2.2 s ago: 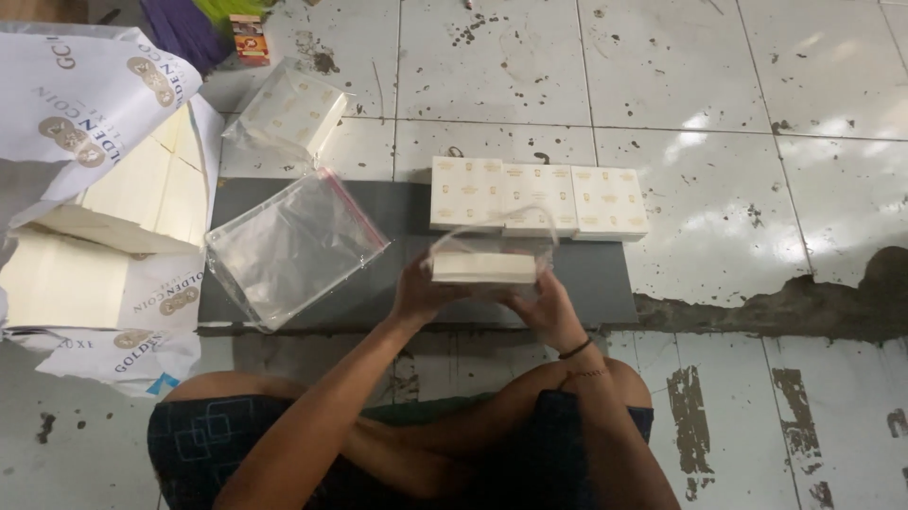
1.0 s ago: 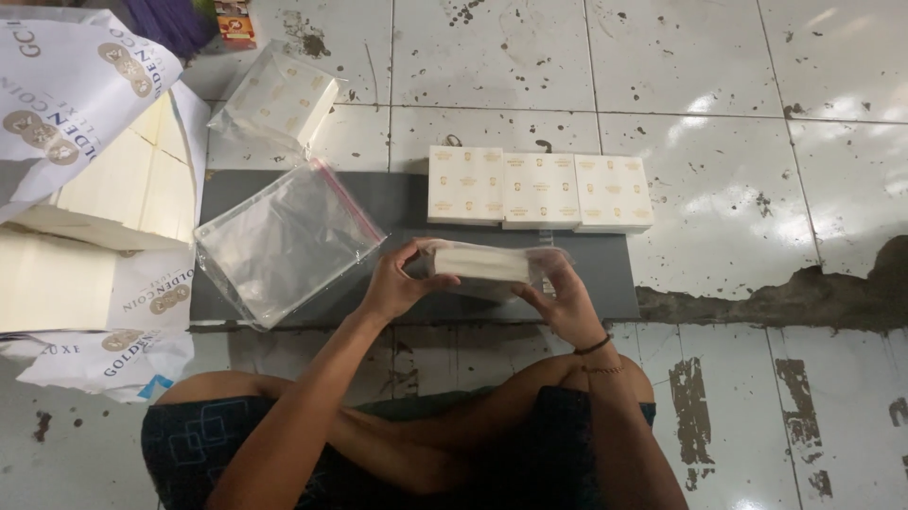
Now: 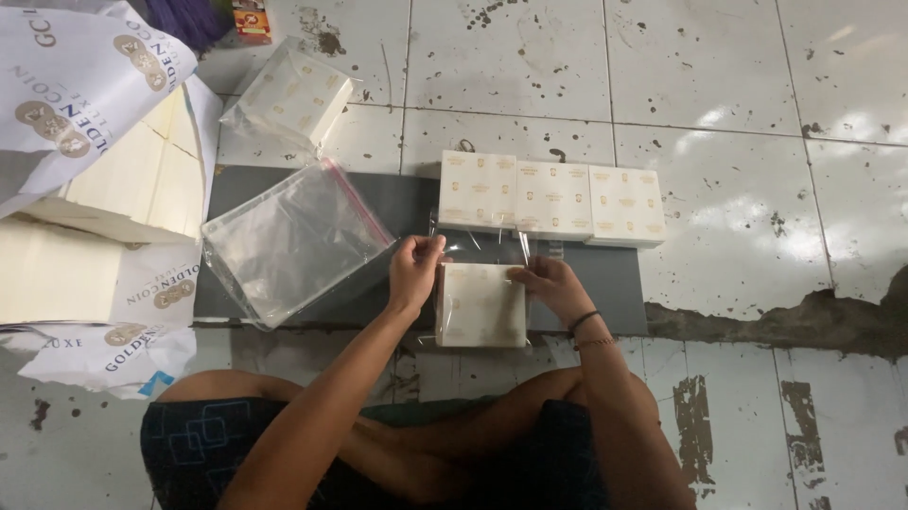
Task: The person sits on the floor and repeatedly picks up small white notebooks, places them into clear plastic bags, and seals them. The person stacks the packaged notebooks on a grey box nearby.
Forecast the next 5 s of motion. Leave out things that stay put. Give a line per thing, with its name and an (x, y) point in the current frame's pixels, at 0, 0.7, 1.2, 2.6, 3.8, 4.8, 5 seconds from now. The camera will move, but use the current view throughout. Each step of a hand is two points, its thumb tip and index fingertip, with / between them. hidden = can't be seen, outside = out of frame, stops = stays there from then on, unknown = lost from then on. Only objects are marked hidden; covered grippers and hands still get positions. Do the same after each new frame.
left hand: (444, 238)/(437, 249) (429, 224)/(431, 224) (426, 226)/(429, 221) (424, 230)/(429, 229) (427, 244)/(427, 244) (446, 262)/(442, 255) (436, 263)/(435, 259)
right hand: (512, 270)/(516, 267) (442, 222)/(443, 221) (440, 216)/(447, 219) (503, 204)/(500, 202) (532, 251)/(533, 251) (528, 258)/(527, 254) (530, 261)/(526, 258)

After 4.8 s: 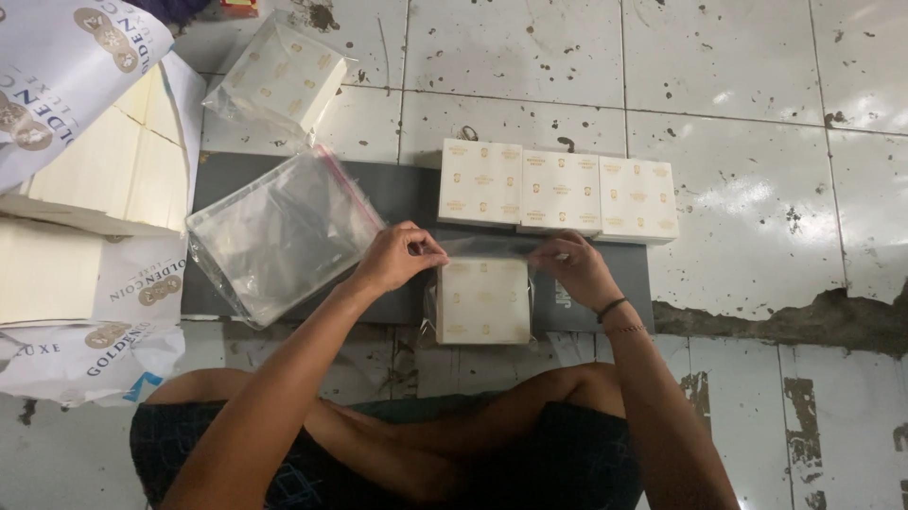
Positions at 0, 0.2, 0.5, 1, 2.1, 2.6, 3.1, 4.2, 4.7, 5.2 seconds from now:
white notebook in clear plastic bag: (484, 299) (484, 298) (484, 299) (484, 298) (481, 300) (485, 291) (492, 271) (255, 48) (269, 59) (269, 69)
left hand: (447, 261)/(442, 252) (436, 262)/(436, 257) (424, 242)/(433, 257) (433, 276)/(414, 271) (452, 291)/(433, 296) (449, 310)/(444, 282) (468, 295)/(462, 253) (238, 54)/(222, 69) (257, 69)/(243, 97) (337, 292)/(308, 226)
right hand: (534, 257)/(532, 252) (536, 261)/(532, 256) (558, 243)/(535, 258) (542, 280)/(546, 268) (513, 298)/(521, 297) (527, 313)/(527, 275) (502, 293)/(508, 257) (472, 292)/(476, 273) (473, 292)/(473, 273) (391, 233)/(394, 220)

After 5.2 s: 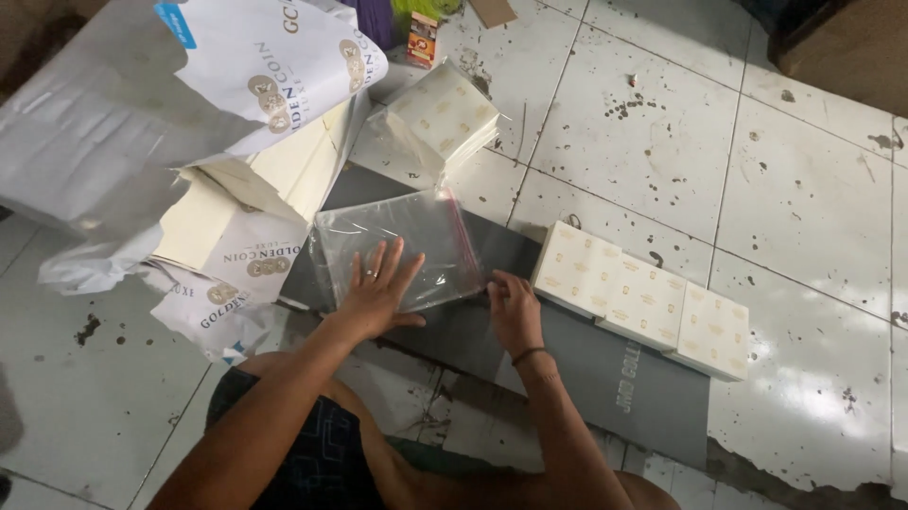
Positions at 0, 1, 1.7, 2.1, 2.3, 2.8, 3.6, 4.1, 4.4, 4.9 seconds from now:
white notebook with gold pattern: (714, 331) (714, 331) (714, 331) (714, 331) (712, 335) (730, 345) (638, 385) (634, 373) (634, 377) (643, 398)
clear plastic bag: (399, 252) (479, 274) (530, 352) (525, 371) (515, 376) hidden hidden hidden hidden hidden
left hand: (423, 324)/(421, 257) (457, 320)/(446, 252) (479, 374)/(480, 380) (489, 363)/(488, 359) (495, 407)/(496, 358) (580, 383)/(576, 346) (637, 395)/(625, 359) (633, 396)/(625, 352) (631, 392)/(622, 356) (625, 421)/(628, 374)
right hand: (490, 288)/(494, 276) (580, 293)/(567, 277) (611, 394)/(606, 380) (763, 355)/(742, 366) (753, 344)/(737, 365) (749, 348)/(761, 359) (650, 408)/(670, 385) (631, 410)/(663, 376) (634, 397)/(659, 384) (645, 424)/(668, 406)

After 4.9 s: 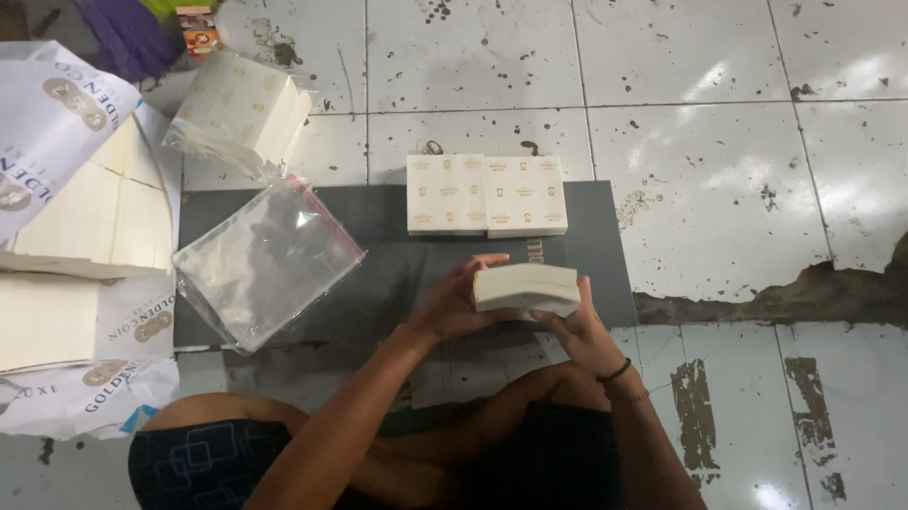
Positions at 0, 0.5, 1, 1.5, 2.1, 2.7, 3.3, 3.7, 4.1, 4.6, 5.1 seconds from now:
white notebook with gold pattern: (526, 288) (529, 291) (535, 314) (498, 318) (501, 325) (453, 323) (436, 324) (425, 343) (436, 323) (442, 315) (442, 311)
clear plastic bag: hidden hidden hidden hidden (409, 294) (406, 287) (372, 264) (374, 259) (381, 264) (387, 284) (387, 279)
left hand: (513, 316)/(496, 273) (524, 309)/(506, 271) (520, 326)/(503, 292) (447, 336)/(454, 311) (411, 315)/(385, 297) (394, 306)/(398, 304) (382, 296)/(383, 291) (377, 291)/(377, 286) (383, 314)/(387, 306) (380, 313)/(381, 306) (384, 317)/(381, 313)
right hand: (537, 311)/(554, 285) (540, 309)/(562, 269) (569, 337)/(574, 300) (518, 345)/(518, 319) (518, 346)/(514, 324) (470, 334)/(468, 322) (450, 332)/(448, 324) (437, 348)/(438, 334) (452, 329)/(451, 320) (457, 325)/(457, 320) (450, 325)/(459, 315)

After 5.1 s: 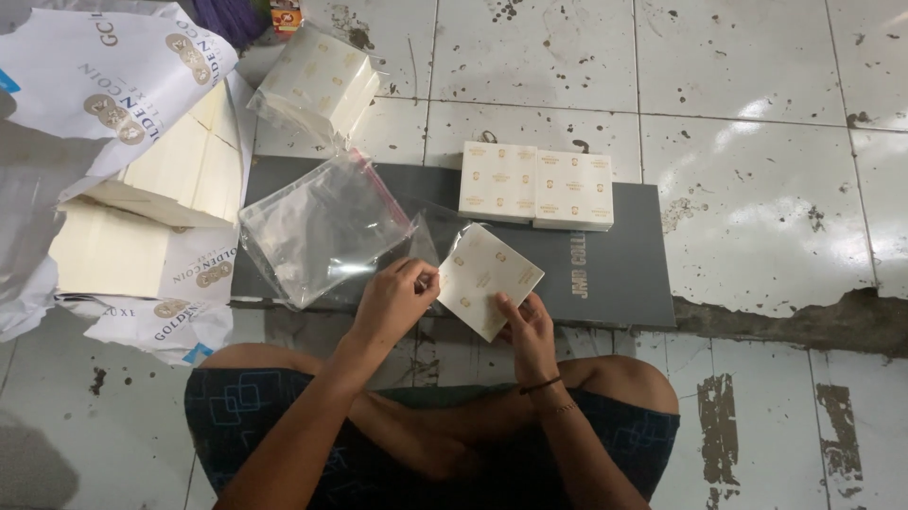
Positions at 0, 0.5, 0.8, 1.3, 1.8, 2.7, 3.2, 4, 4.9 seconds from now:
white notebook with gold pattern: (487, 280) (476, 287) (474, 288) (468, 274) (467, 258) (447, 267) (446, 271) (469, 273) (508, 250)
clear plastic bag: (440, 244) (432, 236) (417, 228) (412, 216) (462, 245) (452, 263) (450, 271) (468, 267) (511, 239)
left hand: (434, 278)/(430, 275) (441, 263)/(438, 265) (441, 276)/(438, 278) (455, 286)/(446, 277) (454, 280)/(444, 263) (433, 274)/(426, 283) (439, 293)/(444, 297) (436, 283)/(376, 214) (498, 272)/(486, 234)
right hand: (497, 291)/(503, 286) (486, 295)/(492, 291) (481, 296)/(484, 298) (479, 289)/(482, 280) (477, 277)/(484, 261) (460, 303)/(459, 276) (465, 304)/(460, 282) (495, 301)/(487, 266) (530, 276)/(559, 221)

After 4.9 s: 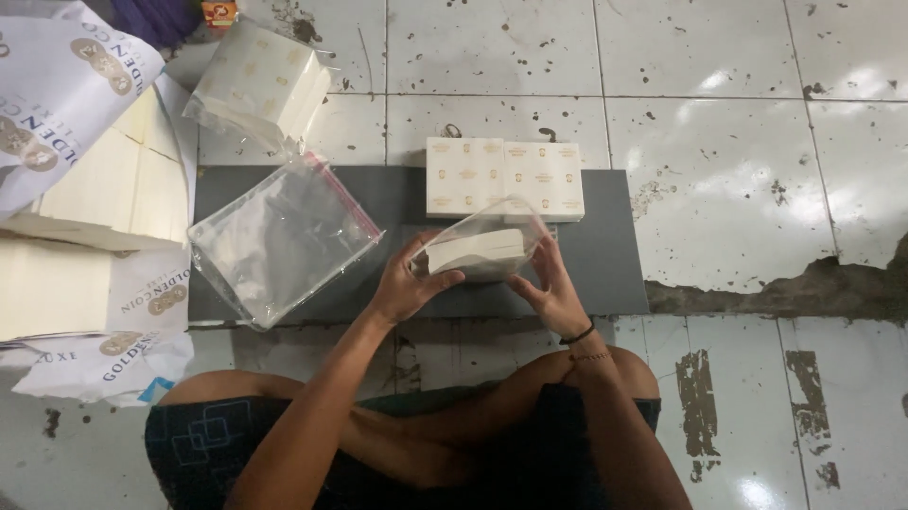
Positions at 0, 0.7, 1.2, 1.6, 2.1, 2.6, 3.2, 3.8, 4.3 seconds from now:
white notebook with gold pattern: (477, 255) (480, 267) (450, 291) (424, 278) (410, 280) (408, 280) (413, 274) (422, 276) (425, 273)
clear plastic bag: (480, 244) (478, 252) (442, 269) (420, 263) (404, 262) (401, 262) (407, 255) (419, 261) (423, 260)
thin adhesive backing strip: hidden hidden hidden hidden hidden (367, 203) (637, 184) (600, 253) (600, 253)
left hand: (468, 279)/(454, 240) (463, 266)/(448, 243) (422, 248)/(414, 253) (374, 242)/(372, 256) (345, 217)/(346, 218) (342, 226)/(343, 223) (331, 226)/(346, 230) (361, 252)/(362, 257) (354, 245)/(361, 249)
right hand: (501, 281)/(528, 221) (503, 278)/(508, 249) (466, 257)/(480, 268) (430, 247)/(455, 243) (346, 216)/(352, 219) (331, 218)/(350, 223) (644, 145)/(643, 149) (444, 215)/(454, 220) (467, 212)/(465, 221)

